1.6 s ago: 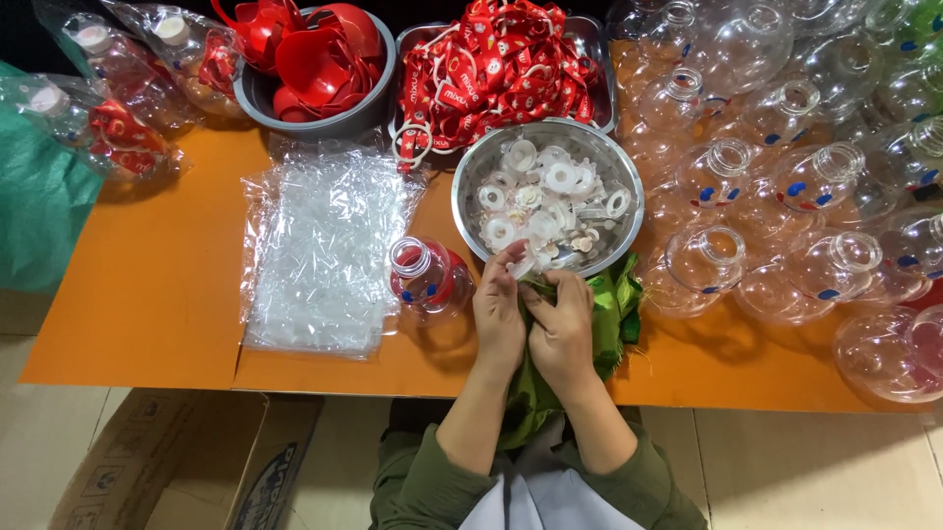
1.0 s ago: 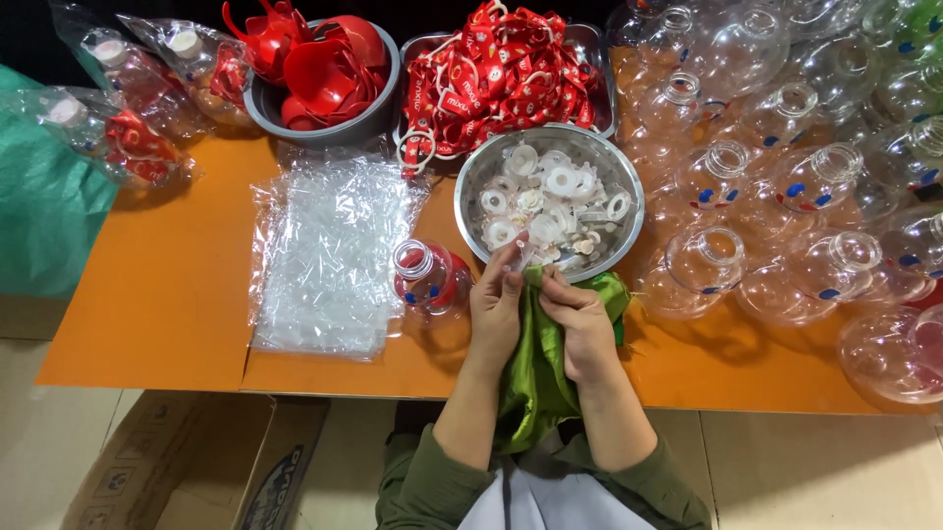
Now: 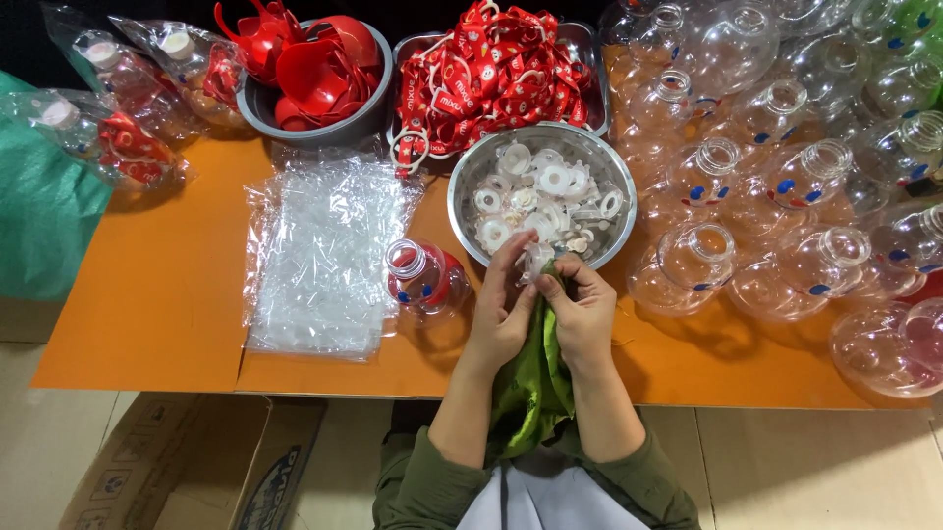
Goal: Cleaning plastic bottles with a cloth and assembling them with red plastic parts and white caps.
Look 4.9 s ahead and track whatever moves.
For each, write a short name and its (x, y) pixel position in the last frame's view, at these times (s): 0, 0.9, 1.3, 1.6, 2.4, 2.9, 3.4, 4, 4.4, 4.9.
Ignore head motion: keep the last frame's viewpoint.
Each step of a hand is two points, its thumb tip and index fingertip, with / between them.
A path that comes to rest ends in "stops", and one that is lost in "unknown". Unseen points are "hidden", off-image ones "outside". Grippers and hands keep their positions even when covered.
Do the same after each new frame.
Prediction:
translucent white bottle cap: (535, 261) (536, 263) (532, 270) (539, 273) (548, 273) (545, 276) (539, 282) (536, 285) (542, 284) (549, 295)
left hand: (535, 284)/(523, 233) (539, 285)/(523, 235) (538, 285)/(527, 244) (542, 295)/(526, 248) (556, 306)/(540, 259) (545, 298)/(529, 254) (546, 298)/(530, 254) (551, 305)/(505, 249) (551, 307)/(514, 247) (567, 317)/(549, 268)
right hand: (537, 271)/(544, 274) (550, 271)/(550, 282) (543, 280)/(550, 277) (546, 278)/(549, 287) (557, 283)/(559, 287) (565, 280)/(563, 293) (568, 291)/(541, 282) (560, 292)/(555, 269) (551, 285)/(548, 261) (559, 276)/(559, 275)

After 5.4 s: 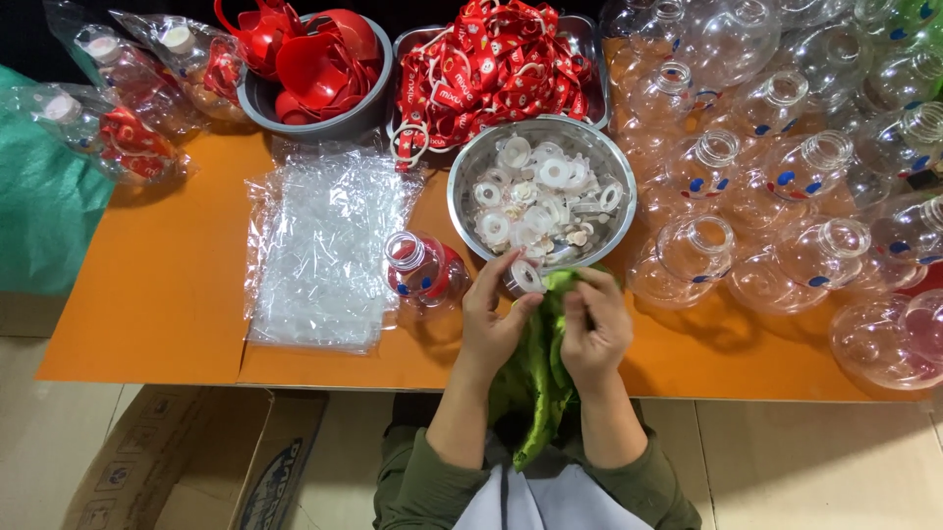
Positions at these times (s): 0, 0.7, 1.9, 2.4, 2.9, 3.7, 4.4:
translucent white bottle cap: (525, 277) (527, 275) (530, 283) (492, 281) (511, 279) (508, 261) (498, 253)
left hand: (545, 296)/(516, 250) (545, 294)/(527, 248) (545, 292)/(533, 262) (520, 291)/(479, 261) (535, 288)/(498, 256) (540, 263)/(494, 250) (527, 253)/(501, 228)
right hand: (572, 288)/(559, 288) (543, 294)/(547, 292) (550, 292)/(540, 298) (587, 305)/(587, 297) (539, 308)/(555, 298) (568, 247)/(564, 243) (561, 240)/(567, 240)

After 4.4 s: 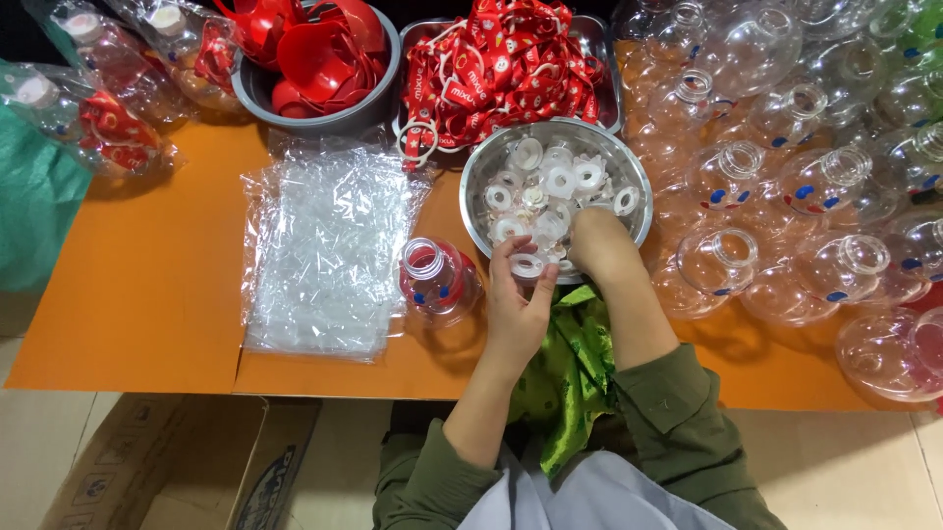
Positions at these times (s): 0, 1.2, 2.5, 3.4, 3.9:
translucent white bottle cap: (525, 266) (546, 280) (574, 292) (569, 292) (566, 294)
small white cap plug: hidden (626, 253) (580, 307) (576, 299) (571, 301)
left hand: (555, 268)/(528, 240) (542, 272)/(523, 239) (576, 307)/(558, 293) (565, 307)/(558, 300) (560, 305)/(558, 298)
right hand: (577, 249)/(581, 249) (645, 234)/(635, 234) (590, 292)/(588, 296) (586, 295)/(586, 298) (576, 305)/(588, 272)

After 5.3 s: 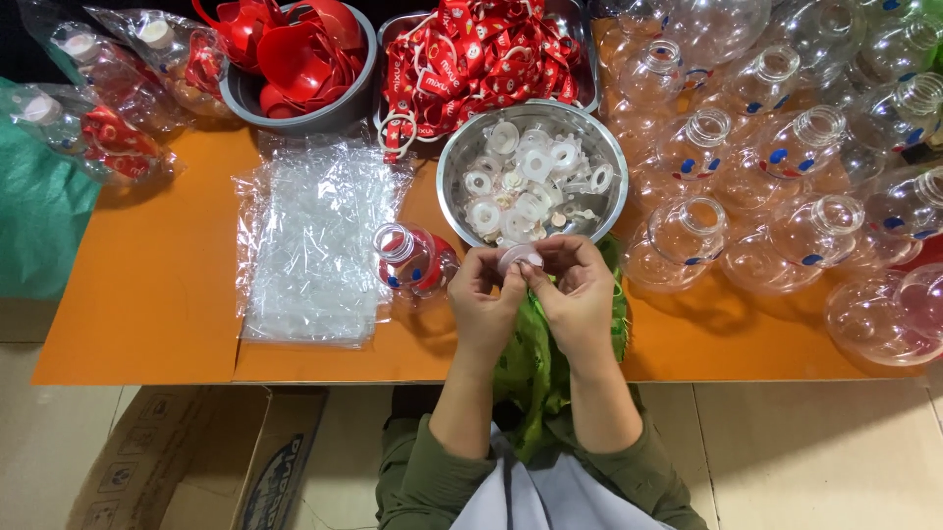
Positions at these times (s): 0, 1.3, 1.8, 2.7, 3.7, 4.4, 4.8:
right hand: (518, 262)/(538, 244) (518, 261)/(542, 226) (527, 258)/(530, 234) (539, 252)/(537, 264) (537, 263)/(529, 261) (542, 269)/(534, 268) (538, 274)/(529, 275)

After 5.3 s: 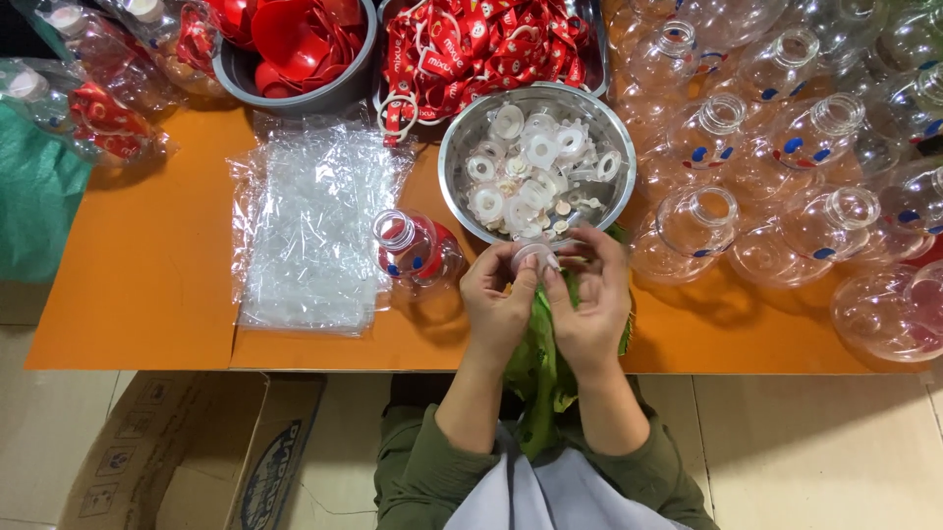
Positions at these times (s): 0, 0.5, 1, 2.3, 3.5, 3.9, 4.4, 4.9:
left hand: (531, 255)/(530, 252) (534, 257)/(533, 254) (547, 272)/(543, 249) (536, 263)/(535, 244) (534, 263)/(542, 219) (526, 242)/(510, 207) (538, 242)/(535, 247) (533, 245)/(529, 250)
right hand: (547, 269)/(567, 233) (541, 263)/(542, 254) (554, 257)/(559, 252) (542, 260)/(547, 251) (537, 268)/(544, 210) (535, 255)/(542, 221) (542, 250)/(554, 220) (541, 246)/(538, 242)

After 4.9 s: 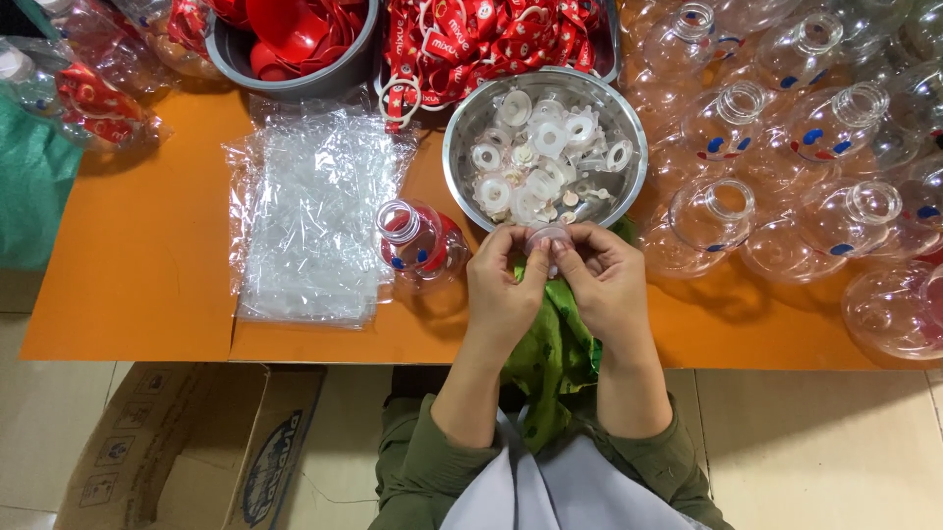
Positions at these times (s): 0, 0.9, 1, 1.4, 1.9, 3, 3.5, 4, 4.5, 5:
translucent white bottle cap: (548, 243) (552, 240) (552, 240) (541, 230) (529, 219) (510, 199) (506, 200) (512, 204) (541, 217) (568, 239)
small white cap plug: (553, 268) (553, 268) (554, 268) (549, 248) (537, 230) hidden hidden hidden hidden hidden
small white cap plug: hidden hidden hidden hidden hidden hidden hidden (565, 165) (591, 241) (572, 246)
left hand: (545, 239)/(541, 245) (546, 248)/(544, 243) (545, 247)/(543, 243) (545, 237)/(540, 236) (546, 230)/(532, 226) (507, 202)/(502, 197) (497, 198)/(499, 195) (503, 202)/(506, 198) (546, 236)/(530, 205) (579, 271)/(555, 230)
right hand: (553, 240)/(551, 236) (554, 238)/(553, 232) (556, 238)/(555, 232) (553, 228)/(558, 219) (537, 215)/(540, 214) (565, 151)/(555, 146) (569, 205)/(569, 205) (568, 172)/(569, 160) (585, 241)/(606, 236) (573, 242)/(586, 239)

